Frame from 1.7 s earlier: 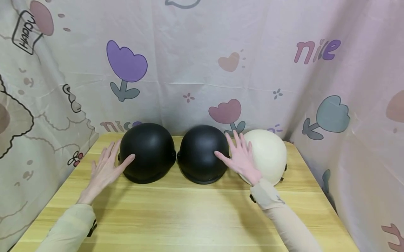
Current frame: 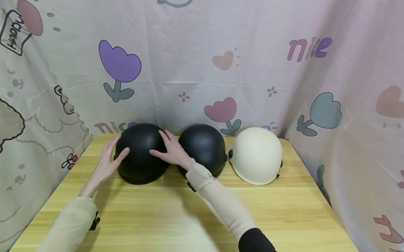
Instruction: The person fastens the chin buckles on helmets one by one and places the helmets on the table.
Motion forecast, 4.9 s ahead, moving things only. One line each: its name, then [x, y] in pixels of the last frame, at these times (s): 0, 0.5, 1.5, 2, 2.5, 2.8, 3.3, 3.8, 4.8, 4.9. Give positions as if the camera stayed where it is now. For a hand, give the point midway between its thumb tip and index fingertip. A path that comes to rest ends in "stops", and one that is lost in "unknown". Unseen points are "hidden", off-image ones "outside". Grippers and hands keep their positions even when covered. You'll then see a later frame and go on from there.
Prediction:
black helmet: [143, 153] [142, 154] [139, 157] [137, 159] [134, 159] [134, 159] [135, 157] [135, 155] stops
left hand: [116, 142] [115, 140] [115, 143] [111, 144] [109, 141] [110, 142] [110, 140] [109, 140] [105, 135] [105, 135]
right hand: [149, 141] [146, 141] [143, 146] [140, 148] [138, 148] [139, 148] [143, 146] [145, 144] [147, 141] [148, 141]

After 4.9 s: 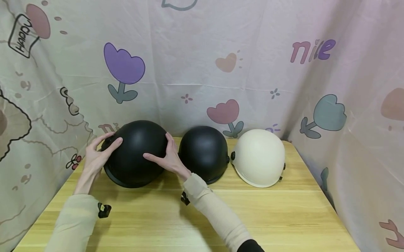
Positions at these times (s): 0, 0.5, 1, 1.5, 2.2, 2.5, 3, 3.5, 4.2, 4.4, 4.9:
left hand: [109, 136] [106, 134] [110, 131] [116, 129] [121, 130] [118, 133] [116, 138] [119, 143] [120, 145] [115, 144] [106, 143]
right hand: [151, 143] [150, 142] [150, 143] [146, 145] [149, 145] [150, 143] [145, 142] [145, 145] [148, 156] [147, 156] [144, 159]

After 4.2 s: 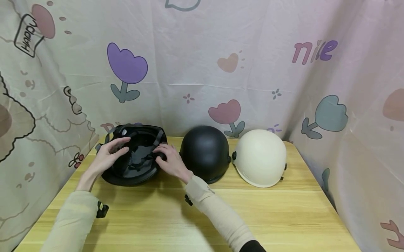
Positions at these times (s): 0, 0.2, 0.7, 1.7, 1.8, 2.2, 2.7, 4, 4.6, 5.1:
black helmet: [133, 155] [132, 157] [133, 158] [137, 159] [137, 160] [138, 161] [141, 162] [146, 163] stops
left hand: [123, 144] [118, 143] [108, 142] [106, 144] [106, 146] [107, 147] [110, 149] [114, 148] [110, 148] [105, 146]
right hand: [150, 155] [149, 155] [146, 158] [145, 160] [144, 160] [140, 161] [139, 169] [144, 173] [140, 164] [139, 160]

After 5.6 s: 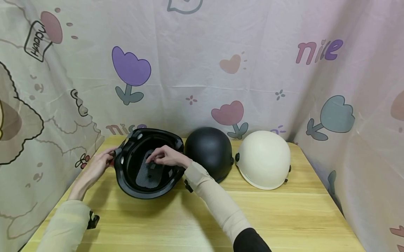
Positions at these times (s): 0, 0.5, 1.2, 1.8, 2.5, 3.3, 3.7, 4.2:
black helmet: [149, 162] [149, 160] [148, 161] [149, 161] [149, 162] [146, 166] [144, 167] [143, 168]
left hand: [108, 151] [100, 141] [100, 138] [107, 135] [127, 142] [132, 149] [129, 152] [128, 150]
right hand: [144, 162] [145, 157] [144, 153] [146, 150] [147, 150] [145, 149] [144, 149] [141, 151]

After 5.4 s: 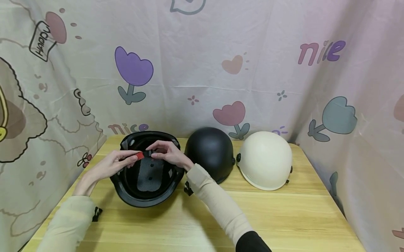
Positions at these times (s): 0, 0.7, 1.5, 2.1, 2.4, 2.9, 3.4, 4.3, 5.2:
black helmet: [146, 169] [145, 169] [146, 169] [146, 168] [146, 168] [146, 165] [143, 164] [140, 163] [139, 159]
left hand: [132, 159] [134, 162] [136, 157] [134, 154] [130, 152] [121, 152] [115, 152] [108, 155] [101, 150]
right hand: [143, 154] [143, 157] [143, 156] [142, 154] [144, 150] [148, 151] [151, 155] [159, 161] [161, 161]

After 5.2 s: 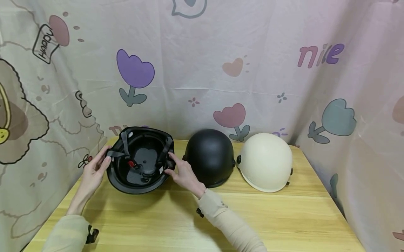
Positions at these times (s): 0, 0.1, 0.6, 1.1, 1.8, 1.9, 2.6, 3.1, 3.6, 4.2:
left hand: [103, 152] [103, 151] [104, 150] [104, 148] [109, 149] [110, 149] [115, 149] [116, 147] stops
right hand: [161, 163] [162, 162] [163, 162] [163, 163] [162, 166] [163, 166] [163, 170] [161, 167] [148, 158] [132, 154]

